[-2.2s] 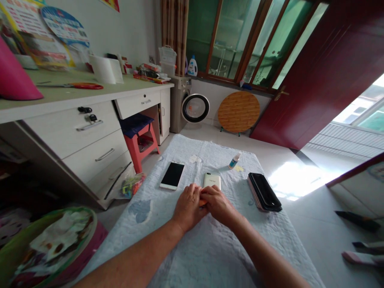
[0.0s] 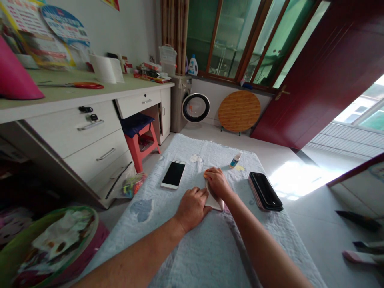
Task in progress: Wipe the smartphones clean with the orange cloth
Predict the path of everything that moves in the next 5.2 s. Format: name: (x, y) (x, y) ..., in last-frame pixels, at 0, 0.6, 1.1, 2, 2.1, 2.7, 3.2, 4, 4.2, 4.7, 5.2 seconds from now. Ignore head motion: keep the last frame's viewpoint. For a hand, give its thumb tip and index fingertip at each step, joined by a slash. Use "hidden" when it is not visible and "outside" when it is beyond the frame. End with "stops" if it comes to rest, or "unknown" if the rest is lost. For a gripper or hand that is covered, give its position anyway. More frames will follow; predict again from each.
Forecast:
orange cloth: (206, 175) (206, 174) (206, 174) (221, 184) (222, 189) (222, 199) (217, 177) (210, 177) (211, 183) (212, 204) (212, 204)
left hand: (214, 209)/(211, 196) (212, 208)/(210, 195) (215, 208)/(208, 197) (214, 209)/(210, 197) (214, 209)/(210, 198) (214, 207)/(210, 197) (214, 208)/(210, 198) (213, 208)/(211, 196) (212, 207)/(208, 187) (208, 207)/(212, 188) (203, 199)/(211, 188)
right hand: (206, 175)/(203, 178) (203, 189)/(203, 192) (206, 173)/(204, 177) (222, 182)/(220, 184) (222, 187)/(220, 189) (222, 198)/(220, 201) (217, 176)/(213, 178) (210, 180)/(205, 183) (209, 189)/(205, 191) (213, 207)/(208, 210) (206, 208)/(203, 210)

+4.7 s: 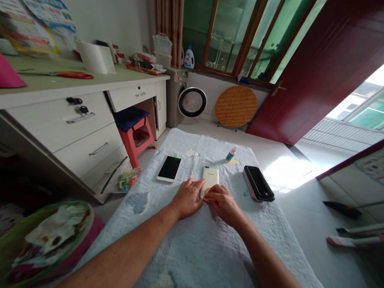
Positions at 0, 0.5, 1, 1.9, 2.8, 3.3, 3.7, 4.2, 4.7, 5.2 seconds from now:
orange cloth: (207, 196) (207, 196) (208, 196) hidden (206, 198) (217, 200) (221, 198) (214, 191) (215, 169) (217, 190)
left hand: (203, 199)/(208, 181) (198, 191)/(206, 181) (202, 191)/(208, 186) (205, 191)/(209, 187) (205, 192)/(208, 187) (202, 195)/(208, 187) (205, 200)/(207, 187) stops
right hand: (209, 198)/(203, 201) (201, 200)/(198, 201) (209, 201)/(205, 204) (202, 197)/(201, 200) (205, 197)/(204, 200) (219, 201)/(215, 202) (222, 199)/(219, 200) (214, 191)/(211, 192) (215, 168)/(212, 169) (216, 190)/(212, 191)

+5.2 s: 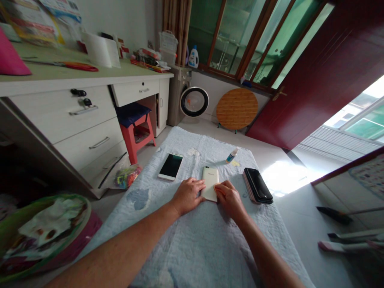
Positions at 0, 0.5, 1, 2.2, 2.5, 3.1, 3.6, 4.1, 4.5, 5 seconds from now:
orange cloth: (217, 190) (214, 189) (211, 187) (207, 182) (210, 191) (213, 193) (215, 195) (217, 189) (215, 171) (218, 174)
right hand: (217, 190)/(213, 191) (205, 195)/(201, 198) (210, 189)/(207, 192) (205, 187)/(202, 189) (209, 198)/(203, 198) (205, 197)/(202, 199) (214, 197)/(210, 199) (216, 193)/(212, 188) (215, 171)/(211, 170) (218, 174)/(215, 173)

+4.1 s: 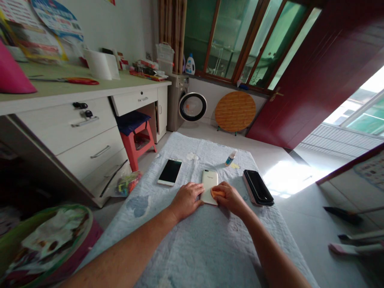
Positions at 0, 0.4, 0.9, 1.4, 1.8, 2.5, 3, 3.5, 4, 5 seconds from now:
orange cloth: (217, 193) (214, 174) (218, 178) (218, 203) (210, 199) (207, 169) (218, 172) (218, 191) (216, 205) (214, 190)
right hand: (216, 197)/(211, 192) (214, 175)/(211, 174) (217, 177)/(215, 177) (217, 203)/(215, 204) (208, 197)/(208, 201) (209, 170)/(206, 172) (218, 172)/(216, 176) (217, 189)/(215, 192) (217, 203)/(214, 207) (213, 189)/(211, 192)

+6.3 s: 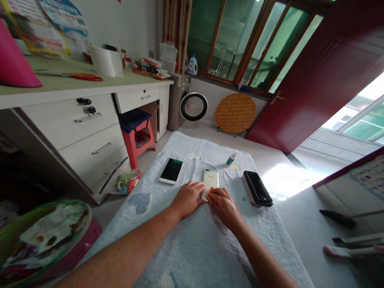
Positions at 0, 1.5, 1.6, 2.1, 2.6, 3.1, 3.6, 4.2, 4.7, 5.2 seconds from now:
orange cloth: (211, 193) hidden hidden (207, 169) (203, 169) hidden hidden (211, 200) (227, 193) (230, 190)
left hand: (206, 200)/(208, 188) (205, 201)/(207, 190) (204, 201)/(207, 190) (205, 201)/(207, 190) (205, 201)/(207, 190) (206, 200)/(205, 186) (203, 198)/(204, 176) (206, 200)/(206, 187) stops

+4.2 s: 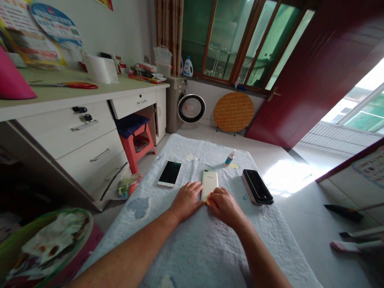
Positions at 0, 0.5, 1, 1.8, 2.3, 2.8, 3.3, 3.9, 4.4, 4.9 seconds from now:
orange cloth: (209, 201) (225, 192) (229, 189) (238, 194) stops
cream-backed smartphone: (210, 186) (210, 186) (210, 186) (210, 186) (211, 185) (211, 184) (217, 181) (211, 183) stops
left hand: (206, 201)/(205, 187) (206, 203)/(203, 188) (205, 202)/(203, 188) (206, 191)/(207, 182) unknown
right hand: (211, 200)/(210, 206) (226, 188)/(222, 189) (226, 188)/(225, 191) (207, 196)/(210, 192) (204, 197)/(208, 193) (203, 198)/(209, 192) (224, 190)/(216, 182) (222, 192)/(215, 185) (207, 191)/(215, 181) (207, 193)/(214, 181)

